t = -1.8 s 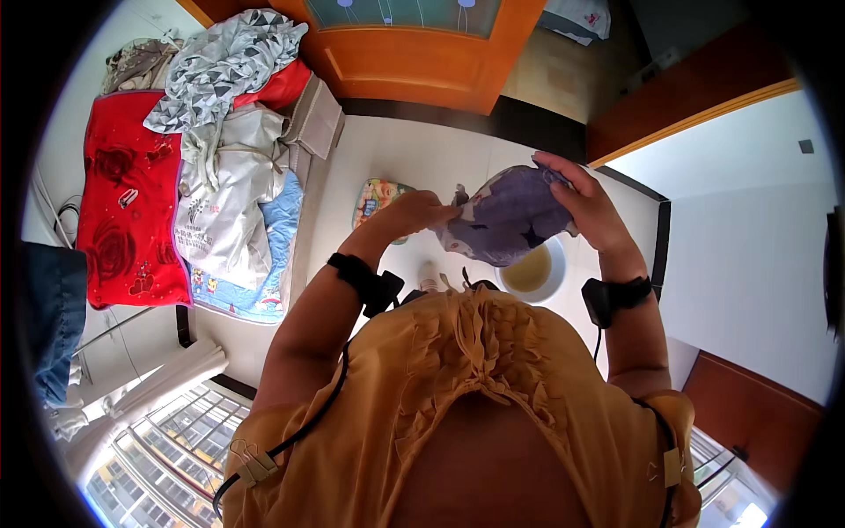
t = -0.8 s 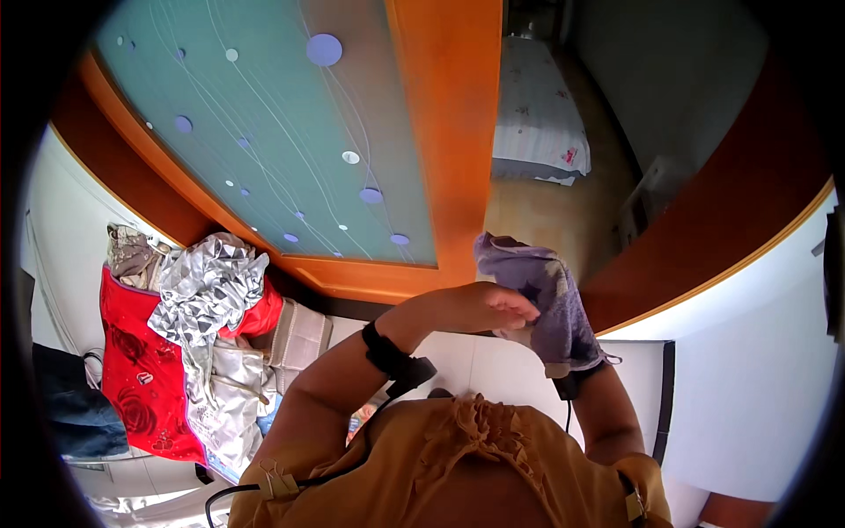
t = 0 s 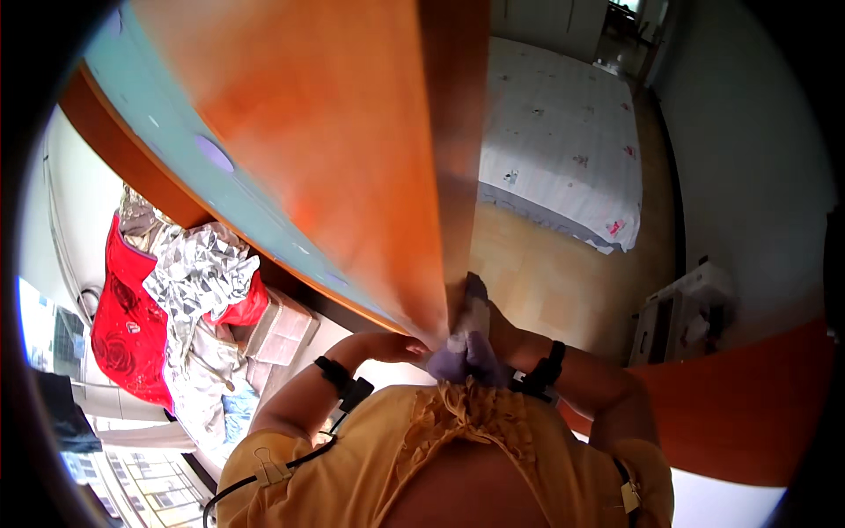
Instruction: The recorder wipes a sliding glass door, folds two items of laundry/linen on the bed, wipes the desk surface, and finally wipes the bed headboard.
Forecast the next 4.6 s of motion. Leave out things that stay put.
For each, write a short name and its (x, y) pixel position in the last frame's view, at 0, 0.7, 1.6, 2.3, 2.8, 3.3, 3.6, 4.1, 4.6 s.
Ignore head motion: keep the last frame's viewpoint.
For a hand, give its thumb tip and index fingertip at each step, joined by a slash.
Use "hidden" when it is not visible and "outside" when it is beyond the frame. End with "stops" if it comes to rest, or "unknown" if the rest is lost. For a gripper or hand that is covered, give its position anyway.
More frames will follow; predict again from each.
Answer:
purple patterned cleaning cloth: (469, 341) (291, 300) (372, 265) (341, 321) (359, 204) (341, 139) (281, 98) (177, 61) (189, 137)
left hand: (419, 357)/(427, 349) (438, 336)/(432, 328) (455, 337)/(448, 336) (439, 290)/(432, 286) (374, 209)/(375, 207) (311, 147)/(311, 149) (241, 107)/(232, 108) (215, 91)/(195, 86) (210, 111)/(192, 114)
right hand: (454, 313)/(434, 302) (403, 258)/(286, 207) (360, 166)/(358, 161) (334, 246)/(334, 255) (346, 170)/(342, 170) (318, 103)/(313, 104) (268, 53)/(260, 61) (182, 27)/(174, 24) (183, 79)/(175, 80)

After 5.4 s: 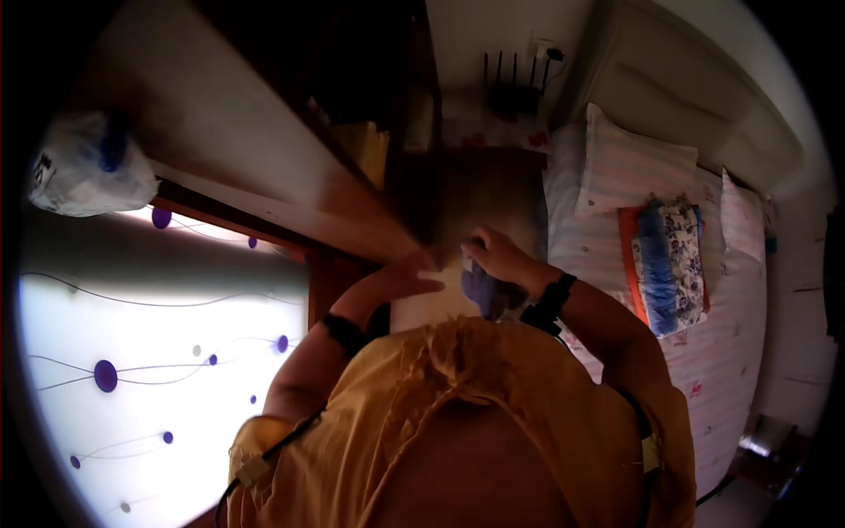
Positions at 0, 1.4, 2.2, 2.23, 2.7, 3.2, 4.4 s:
purple patterned cleaning cloth: (488, 288) (464, 163) hidden hidden hidden hidden hidden
blue and white floral linen: (671, 267) (671, 267) (652, 223) (648, 214) (755, 248) (750, 306) (659, 235)
left hand: (437, 278)/(442, 253) (527, 180)/(523, 186) (633, 187)/(628, 195) (639, 190)/(633, 195) (771, 129)/(771, 139) (743, 203)/(745, 198) (669, 145)/(667, 143)
right hand: (465, 249)/(470, 241) (626, 244)/(626, 246) (692, 221)/(687, 222) (699, 221)/(694, 222) (816, 236)/(810, 237) unknown

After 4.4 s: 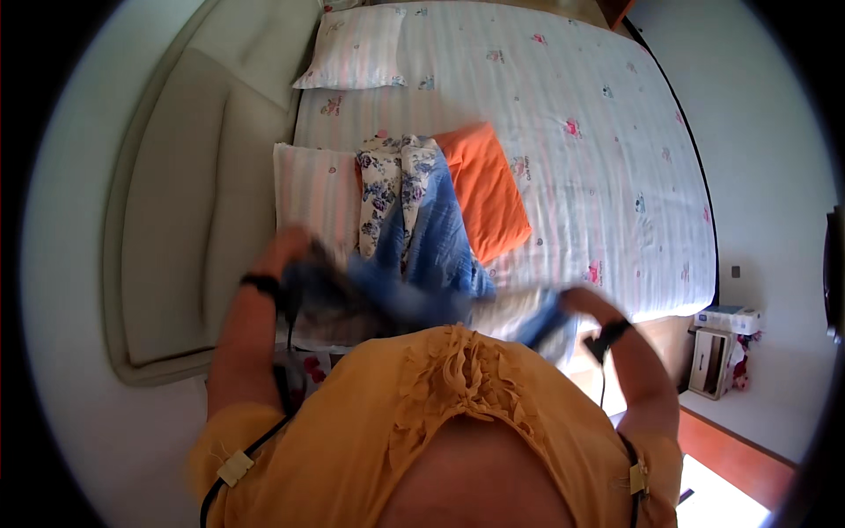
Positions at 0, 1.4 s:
blue and white floral linen: (422, 251) (500, 213)
left hand: (311, 234)/(308, 232) (312, 193)/(314, 190)
right hand: (571, 301)/(573, 300) (605, 383)/(604, 384)

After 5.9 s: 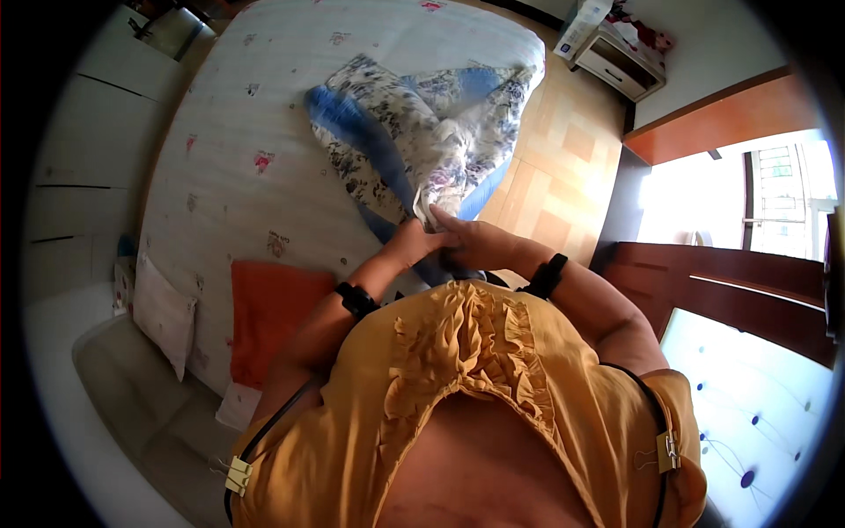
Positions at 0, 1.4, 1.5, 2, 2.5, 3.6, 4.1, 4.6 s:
blue and white floral linen: (420, 145) (389, 185) (390, 178) (397, 171) (396, 170) (393, 157) (408, 167) (413, 121)
left hand: (454, 230)/(452, 224) (450, 302)/(455, 285) (444, 304)/(445, 290) (431, 293)/(440, 266) (408, 279)/(419, 256) (411, 224)/(398, 212) (250, 253)/(252, 242) (252, 87)/(257, 80)
right hand: (458, 246)/(440, 207) (430, 259)/(433, 255) (435, 260)/(436, 254) (461, 269)/(428, 236) (456, 231)/(447, 221) (404, 15)/(382, 8) (651, 39)/(641, 29) (556, 34)/(552, 38)

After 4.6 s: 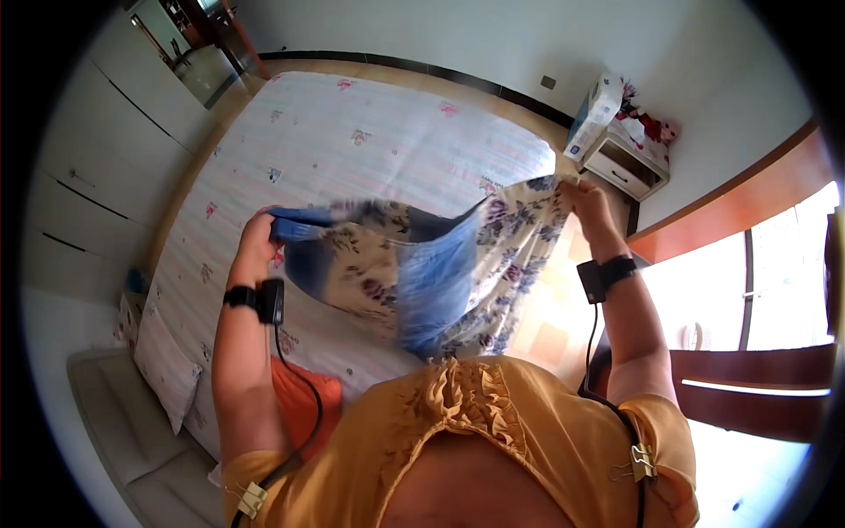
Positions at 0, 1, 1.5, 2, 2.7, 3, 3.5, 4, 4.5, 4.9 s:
blue and white floral linen: (422, 271) (403, 256) (416, 317) (438, 249) stops
left hand: (272, 203)/(277, 195) (240, 304)/(243, 295) (260, 352)/(265, 348) (410, 216)/(413, 220) (435, 266)/(434, 262) (449, 244)/(454, 237) (440, 247)/(443, 239) (442, 246)/(443, 239) (463, 267)/(460, 271) (401, 328)/(397, 334)
right hand: (566, 174)/(562, 176) (601, 292)/(595, 287) (553, 364)/(555, 369) (499, 220)/(511, 204) (500, 223)/(517, 220) (508, 215)/(511, 219) (458, 247)/(458, 241) (459, 241)/(460, 242) (511, 279)/(523, 273) (500, 296)/(504, 293)

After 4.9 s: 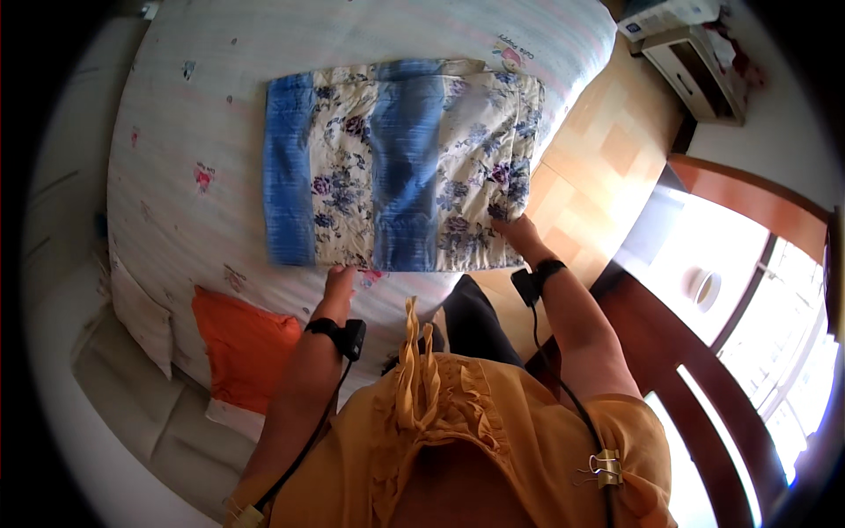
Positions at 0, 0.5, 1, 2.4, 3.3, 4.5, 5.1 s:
blue and white floral linen: (400, 169) (259, 243) (201, 295) stops
orange linen: (244, 350) (244, 350) (244, 350) (262, 305) (314, 291) (213, 371) (306, 329)
left hand: (360, 259)/(358, 259) (339, 256)/(349, 247) (316, 257)/(324, 259) (330, 327)/(333, 319) (375, 348)/(376, 340) (205, 477)/(199, 468) (340, 403)/(343, 400)
right hand: (498, 222)/(505, 213) (360, 211)/(367, 176) (379, 172)/(399, 146) (302, 296)/(301, 275) (362, 268)/(367, 267) (162, 308)/(177, 293) (380, 216)/(382, 196)

